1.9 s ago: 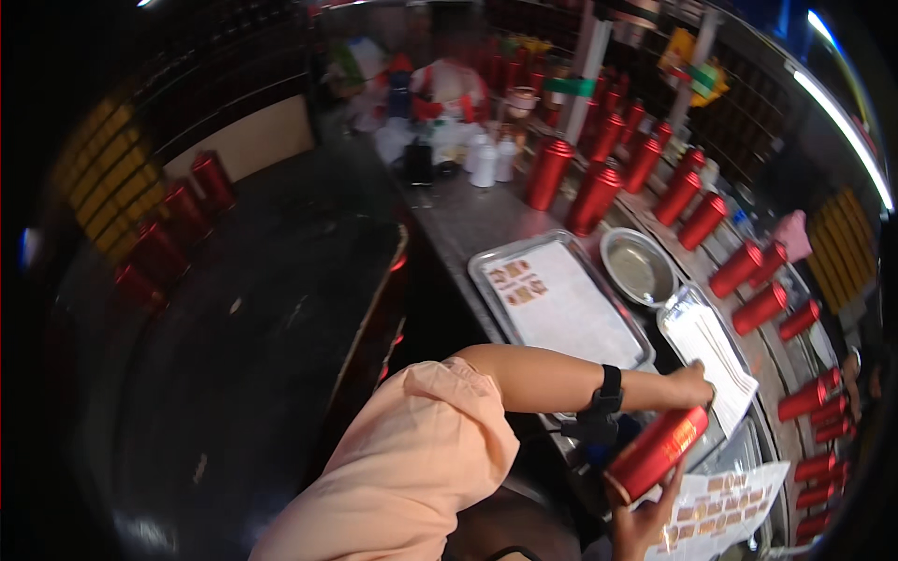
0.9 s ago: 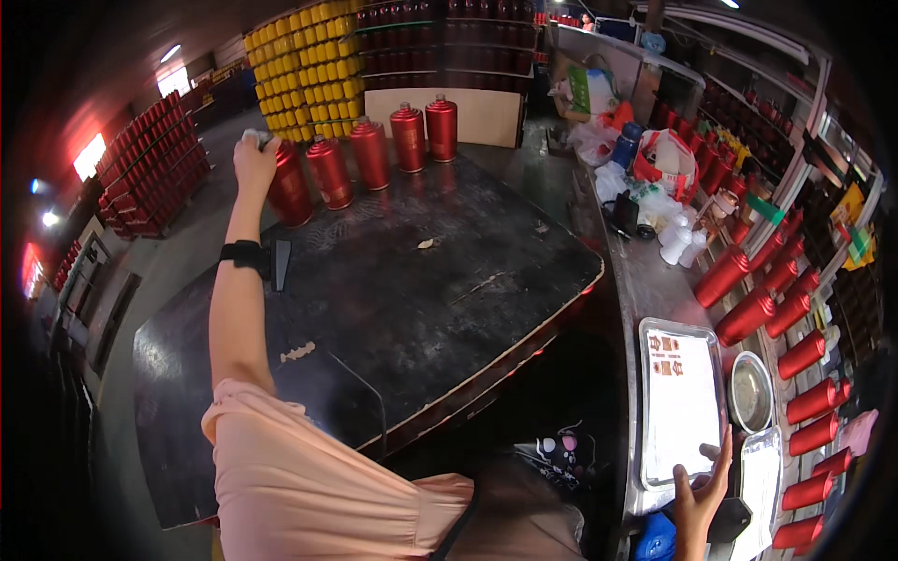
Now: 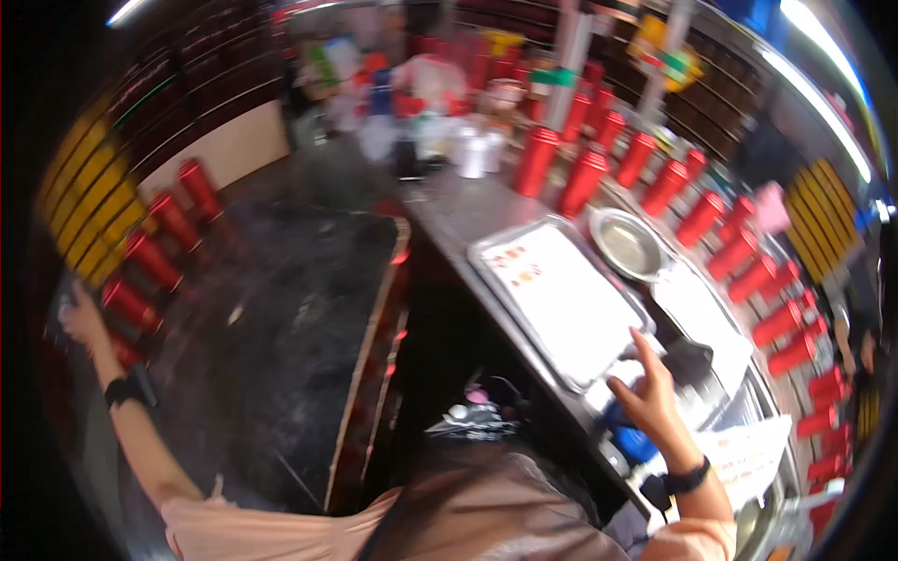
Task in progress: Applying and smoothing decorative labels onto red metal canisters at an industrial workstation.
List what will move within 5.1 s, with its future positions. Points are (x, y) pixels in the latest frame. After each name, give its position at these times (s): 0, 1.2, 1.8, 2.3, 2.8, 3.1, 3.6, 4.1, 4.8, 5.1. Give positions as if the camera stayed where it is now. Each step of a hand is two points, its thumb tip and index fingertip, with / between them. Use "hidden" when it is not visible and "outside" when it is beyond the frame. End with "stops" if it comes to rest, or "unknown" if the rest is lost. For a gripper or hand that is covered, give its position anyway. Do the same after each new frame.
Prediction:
red metal canister: (535, 161) (530, 169) (673, 364) (683, 428) (678, 412) stops
gold Chinese-character decal: (526, 273) (526, 273) (526, 273) (526, 273) (526, 273) (526, 273) hidden hidden (550, 296) (554, 281)
left hand: (77, 275)/(67, 298) (536, 129)/(524, 126) (707, 287)/(706, 306) (705, 415)/(691, 381) (694, 421)/(684, 356) (682, 421)/(676, 363) (565, 321)/(559, 288) (551, 320)/(545, 290) (534, 281)/(538, 255) (554, 265)/(564, 241)
right hand: (611, 381)/(635, 328) (692, 468)/(718, 446) (647, 430)/(701, 378) (657, 484)/(687, 446) (642, 472)/(690, 434) (638, 476)/(687, 433) (662, 490)/(689, 450) stops

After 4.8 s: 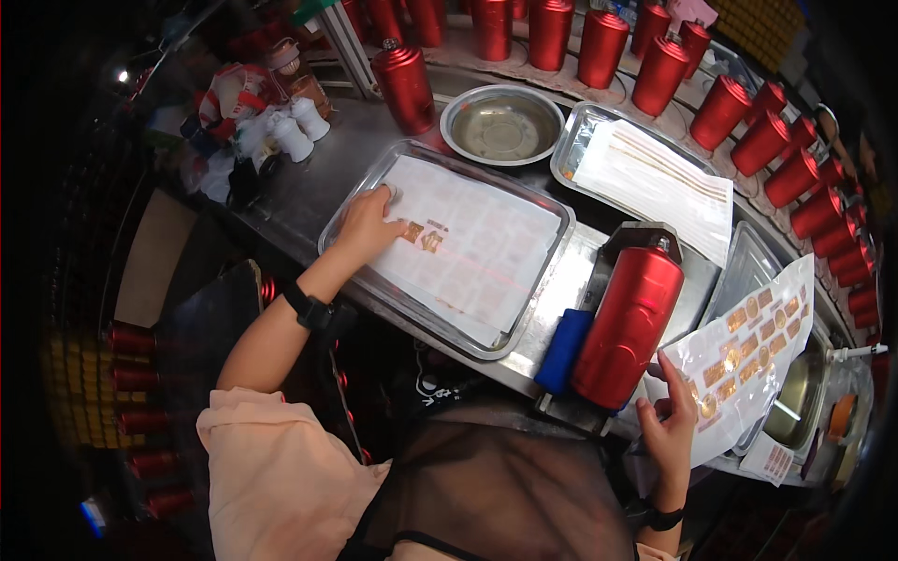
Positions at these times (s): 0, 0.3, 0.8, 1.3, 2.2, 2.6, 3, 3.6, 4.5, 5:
gold Chinese-character decal: (422, 236) (429, 212) (429, 209) (426, 208) (436, 187) (527, 230) (574, 250) (490, 143) (657, 306) (642, 310)
left hand: (403, 227)/(395, 197) (428, 190)/(425, 158) (432, 199)/(431, 163) (431, 195)/(435, 159) (427, 165)/(434, 150) (495, 212)/(514, 175) (555, 213)/(574, 180) (482, 127)/(484, 103) (652, 271)/(651, 259) (633, 250)/(658, 199)
right hand: (646, 405)/(665, 352) (647, 406)/(666, 356) (648, 398)/(667, 351) (647, 398)/(667, 353) (636, 406)/(663, 358) (607, 411)/(652, 346) (611, 414)/(655, 345) (614, 421)/(655, 353) (627, 325)/(666, 287) (622, 326)/(660, 283)

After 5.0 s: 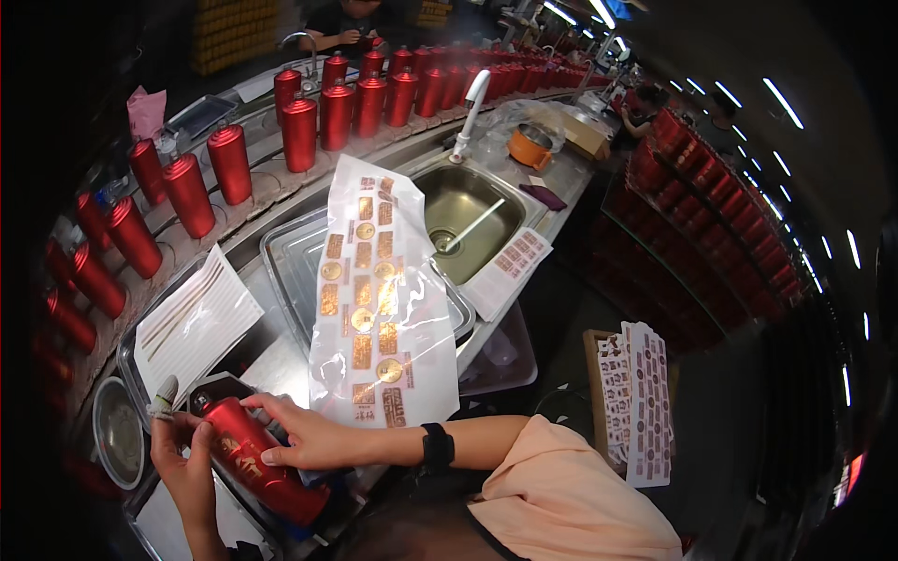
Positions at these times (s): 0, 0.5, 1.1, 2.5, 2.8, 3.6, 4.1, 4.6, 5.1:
gold Chinese-character decal: (241, 453) (236, 451) (248, 438) (254, 435) (253, 434) (244, 438) stops
left hand: (202, 427)/(170, 381) (194, 441)/(158, 411) (270, 467)/(221, 438) unknown
right hand: (263, 461)/(244, 399) (259, 451)/(248, 401) (271, 447)/(257, 396) (229, 418)/(232, 392) (225, 416)/(230, 390) (230, 432)/(229, 394) (226, 420)/(229, 392) (224, 412)/(230, 391) (233, 427)/(230, 391)

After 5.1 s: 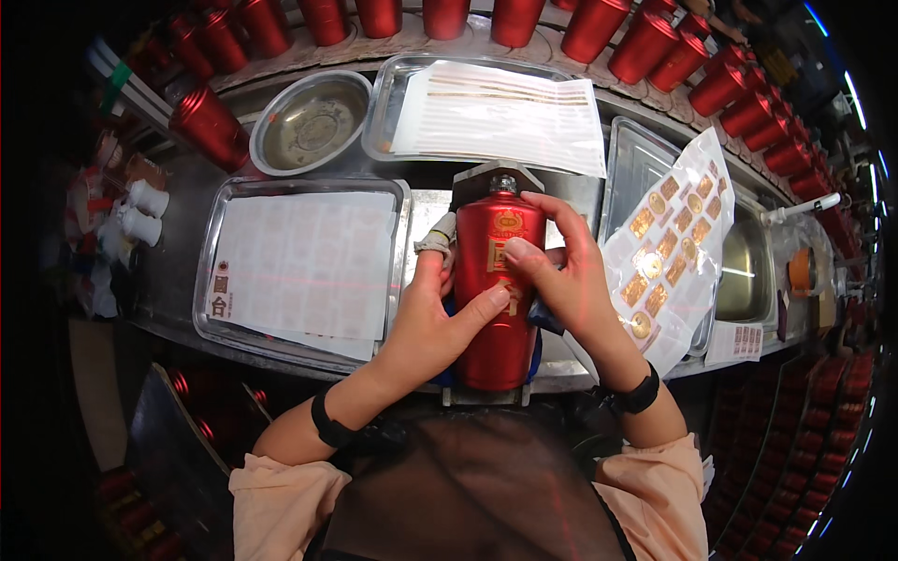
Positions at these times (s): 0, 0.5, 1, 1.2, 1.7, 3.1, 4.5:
dark blue scraper card: (546, 314) (568, 328) (561, 328) (558, 328) (550, 329) (543, 323) (545, 350)
left hand: (504, 290)/(464, 224) (490, 293)/(454, 227) (499, 297)/(457, 230) (502, 298)/(461, 230) (496, 262)/(464, 206) (492, 246)/(464, 197) (498, 300)/(463, 230)
right hand: (515, 241)/(527, 205) (546, 260)/(542, 235) (525, 287)/(540, 235) (520, 292)/(539, 238) (525, 257)/(541, 213) (518, 245)/(539, 209) (514, 285)/(543, 216)

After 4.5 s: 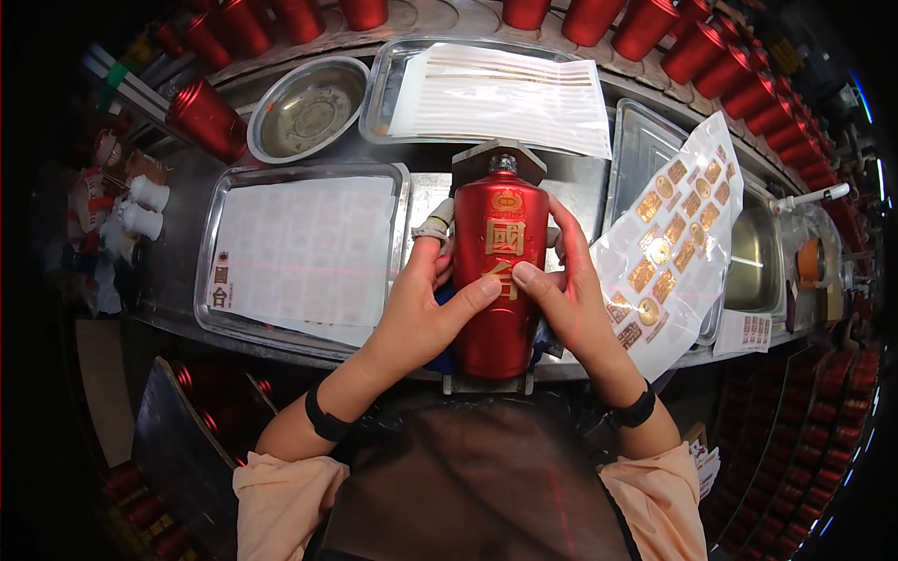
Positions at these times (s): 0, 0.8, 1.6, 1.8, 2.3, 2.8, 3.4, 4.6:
dark blue scraper card: (549, 337) (543, 336) hidden hidden hidden (543, 347) (546, 314) (544, 207)
left hand: (499, 283)/(463, 212) (491, 275)/(460, 216) (493, 266)/(456, 199) (497, 287)/(453, 210) (483, 275)/(453, 212) (491, 275)/(455, 209) (498, 237)/(461, 187) (503, 298)/(458, 211)
right hand: (516, 268)/(546, 197) (514, 265)/(545, 194) (529, 254)/(539, 204) (522, 283)/(540, 220) (517, 286)/(539, 223) (514, 282)/(539, 217) (518, 232)/(544, 199) (540, 207)/(550, 174)

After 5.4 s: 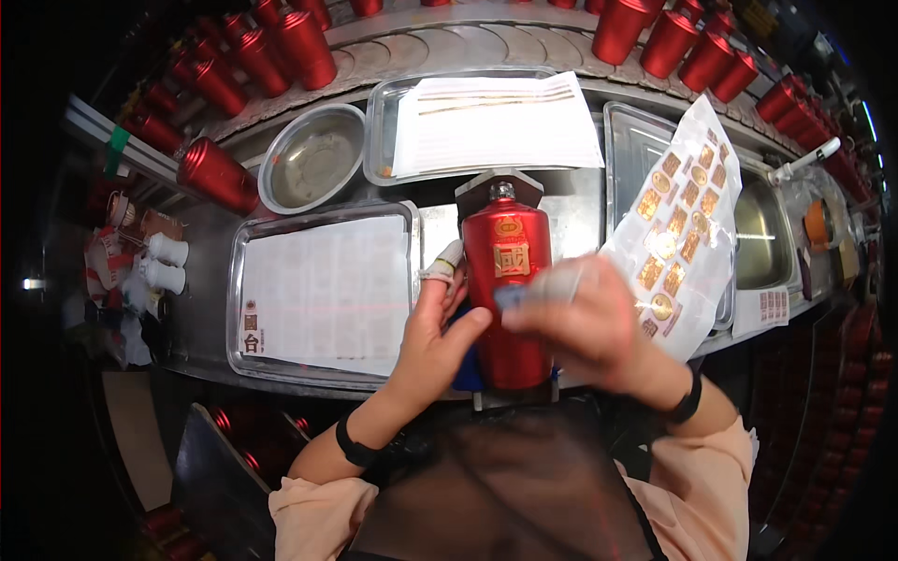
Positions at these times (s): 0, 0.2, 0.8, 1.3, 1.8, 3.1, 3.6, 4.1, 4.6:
dark blue scraper card: (516, 296) (512, 313) (551, 318) (583, 284) (587, 280) (572, 310) (570, 308) (585, 309) (531, 252)
left hand: (489, 310)/(460, 244) (465, 298)/(459, 239) (490, 297)/(460, 240) (506, 307)/(459, 242) (502, 309)/(480, 245) (493, 330)/(494, 288) (495, 289)/(499, 254) (504, 267)/(502, 234) (506, 346)/(513, 309)
right hand: (535, 308)/(522, 289) (529, 347)/(515, 328) (547, 328)/(559, 305) (575, 266)/(588, 255) (581, 264)/(594, 257) (567, 295)/(581, 277) (566, 294)/(580, 276) (582, 295)/(596, 275) (543, 269)/(544, 256)

